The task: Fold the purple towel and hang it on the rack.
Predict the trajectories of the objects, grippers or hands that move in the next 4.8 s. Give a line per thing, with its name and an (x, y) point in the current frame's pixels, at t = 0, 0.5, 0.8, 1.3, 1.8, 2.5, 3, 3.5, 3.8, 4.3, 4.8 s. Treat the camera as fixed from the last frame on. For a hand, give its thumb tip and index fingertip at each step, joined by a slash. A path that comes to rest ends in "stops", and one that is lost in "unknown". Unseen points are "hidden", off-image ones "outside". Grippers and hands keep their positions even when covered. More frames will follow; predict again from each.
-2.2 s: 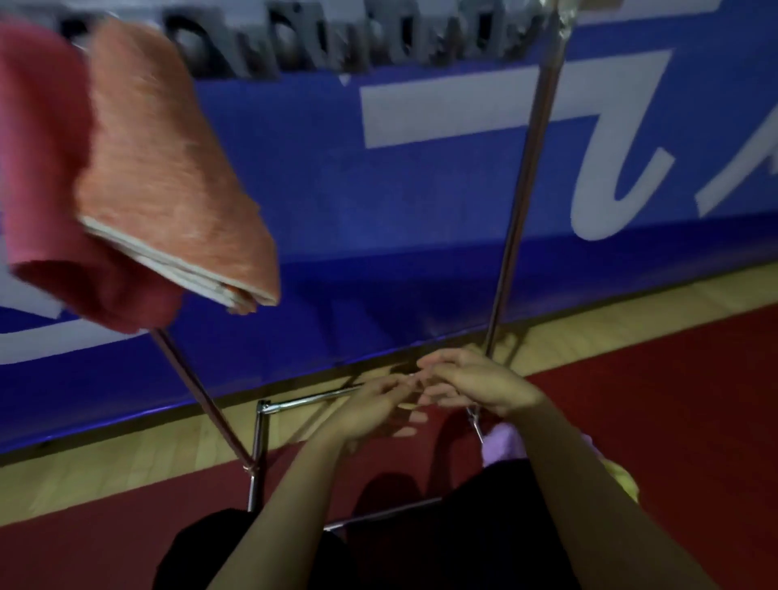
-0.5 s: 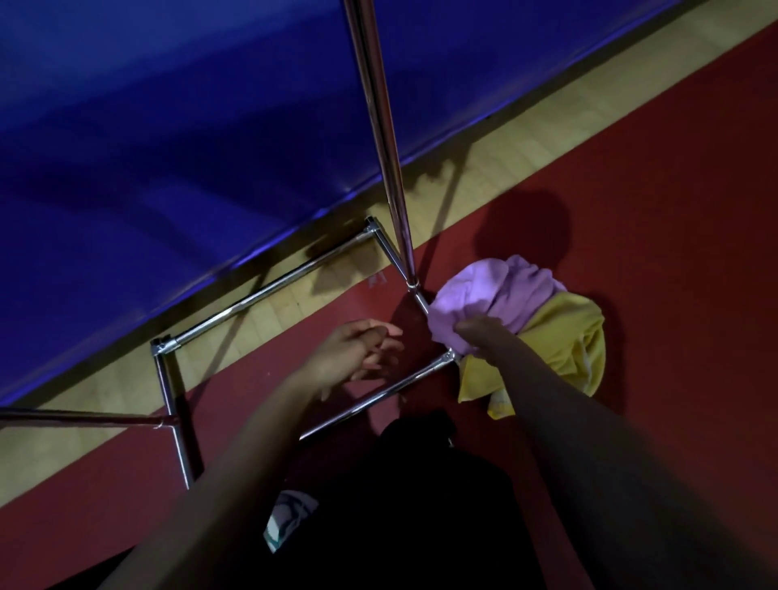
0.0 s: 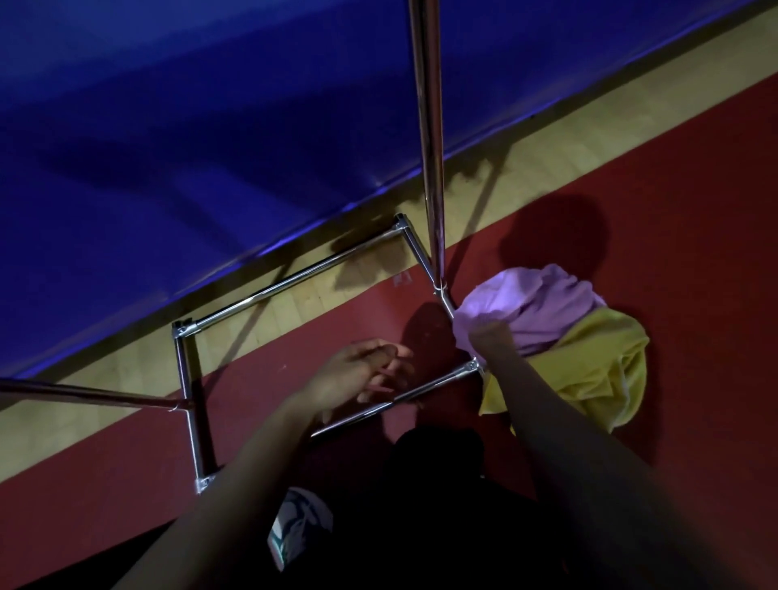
light purple towel: (501, 302) (401, 345) outside outside outside outside outside outside outside hidden hidden
left hand: (393, 349)/(408, 358) (395, 374)/(385, 301) (254, 391)/(255, 335) (39, 349)/(117, 389) outside (68, 440)/(127, 442) (62, 478)/(133, 387) outside/(6, 402) outside outside outside
right hand: (481, 319)/(471, 342) (379, 224)/(375, 221) outside outside/(15, 333) outside/(81, 204) outside outside outside outside/(98, 462) (46, 316)/(61, 298) outside

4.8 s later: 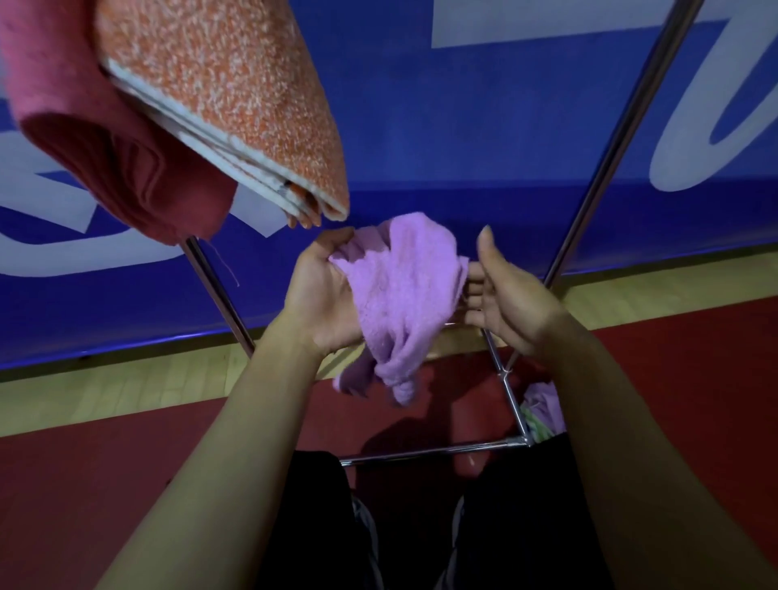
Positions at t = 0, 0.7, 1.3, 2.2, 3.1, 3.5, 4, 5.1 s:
light purple towel: (401, 298) (417, 345) (414, 346) (406, 376) (394, 361) (371, 370) (385, 351) (391, 362)
left hand: (358, 238)/(363, 241) (319, 274)/(322, 287) (299, 297)/(293, 295) (429, 302)/(414, 315) (408, 255)/(398, 281) (398, 258)/(362, 276) (395, 288)/(396, 265) (404, 254)/(387, 286)
right hand: (479, 228)/(424, 280) (493, 258)/(506, 244) (505, 253)/(498, 242) (421, 276)/(419, 260) (415, 366)/(433, 354) (406, 378)/(421, 382) (439, 336)/(414, 330) (407, 356)/(419, 356)

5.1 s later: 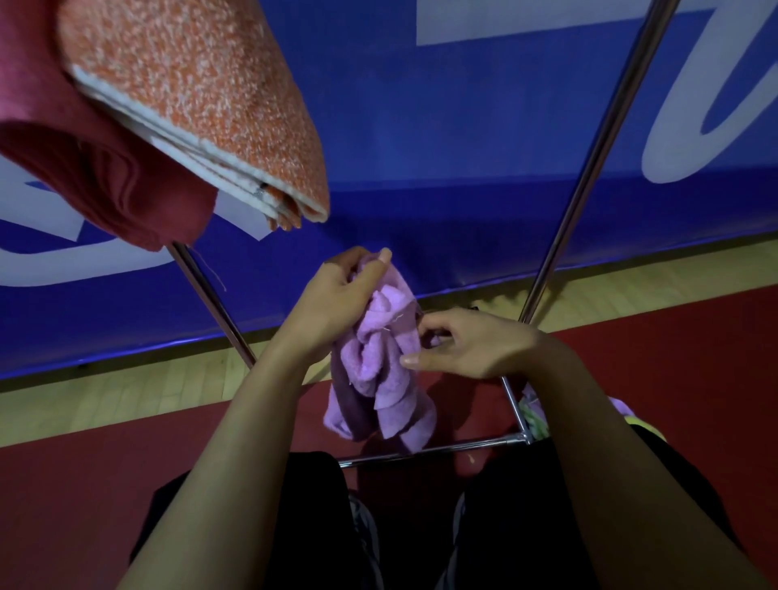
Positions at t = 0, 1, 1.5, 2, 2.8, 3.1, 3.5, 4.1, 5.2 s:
light purple towel: (381, 362) (387, 368) (391, 366) (392, 358) (403, 365) (403, 370) (407, 370) (404, 355) (448, 371)
left hand: (390, 253)/(374, 286) (401, 298)/(415, 308) (417, 284)/(398, 312) (409, 281)/(390, 301) (423, 284)/(412, 302) (427, 287)/(421, 300) (424, 296)/(420, 308) (376, 338)/(381, 324) (471, 307)/(435, 327)
right hand: (396, 356)/(410, 356) (410, 285)/(407, 279) (426, 278)/(430, 280) (419, 278)/(416, 281) (422, 286)/(436, 287) (427, 282)/(438, 285) (428, 290)/(426, 286) (481, 232)/(478, 239) (449, 280)/(454, 290)

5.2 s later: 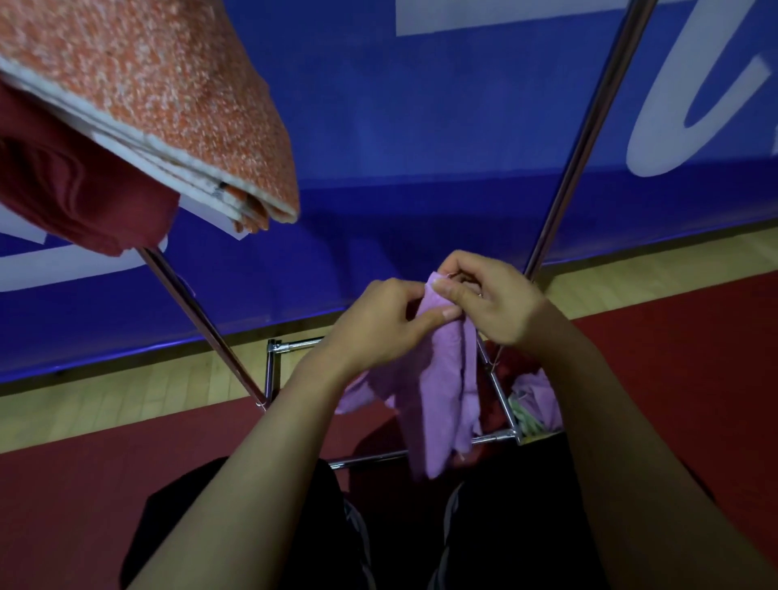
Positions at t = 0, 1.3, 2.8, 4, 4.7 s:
light purple towel: (432, 375) (381, 357) (433, 348) (425, 370) (423, 366)
left hand: (455, 308)/(418, 329) (290, 214)/(311, 235) (430, 301)/(431, 276) (411, 285)/(424, 275) (416, 285)/(420, 273)
right hand: (431, 280)/(437, 290) (452, 351)/(453, 358) (438, 286)/(425, 274) (439, 287)/(419, 281) (430, 270)/(420, 283)

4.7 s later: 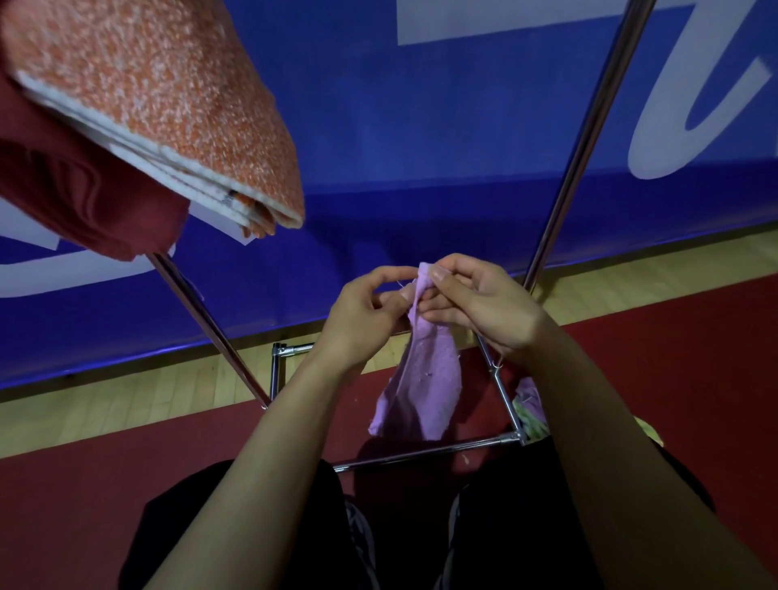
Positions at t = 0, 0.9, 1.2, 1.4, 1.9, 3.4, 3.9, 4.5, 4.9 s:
light purple towel: (425, 367) (428, 363) (431, 352) (404, 358) (383, 347) (373, 353) (378, 357) (365, 364) (370, 364)
left hand: (418, 288)/(422, 276) (430, 291)/(424, 264) (413, 282)/(421, 251) (393, 290)/(411, 270) (366, 287)/(384, 269) (364, 292)/(381, 279) (361, 300)/(374, 286) (356, 309)/(371, 297) (342, 308)/(360, 293)
right hand: (431, 273)/(423, 286) (421, 285)/(425, 284) (439, 314)/(443, 251) (439, 327)/(452, 322) (424, 360)/(426, 364) (412, 381)/(412, 388) (379, 384)/(418, 381) (386, 388)/(427, 400) (434, 386)/(419, 404)

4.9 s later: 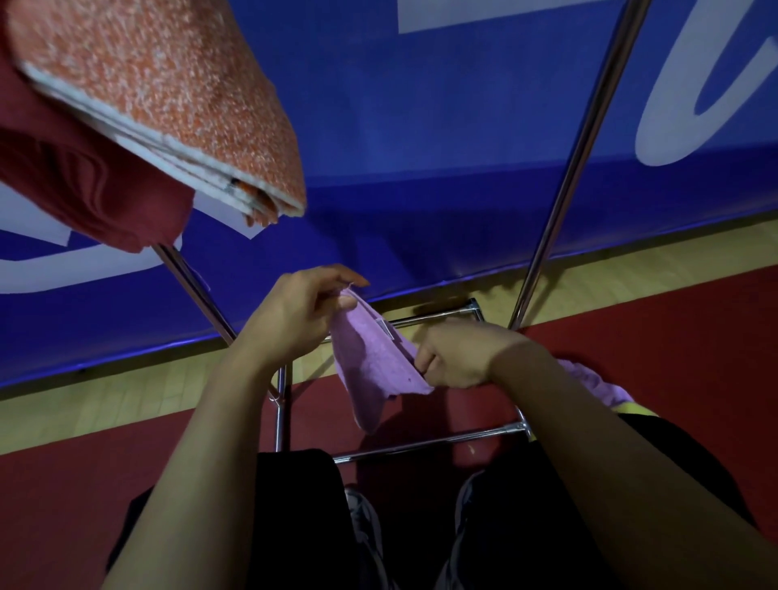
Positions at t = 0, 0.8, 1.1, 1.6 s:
light purple towel: (374, 353) (357, 349) (359, 340) (362, 339)
left hand: (346, 298)/(363, 283) (307, 282)/(323, 270) (315, 279)/(333, 270) (320, 279)/(337, 273)
right hand: (438, 374)/(423, 392) (423, 314)/(431, 311) (420, 321)/(428, 318) (426, 312)/(436, 311)

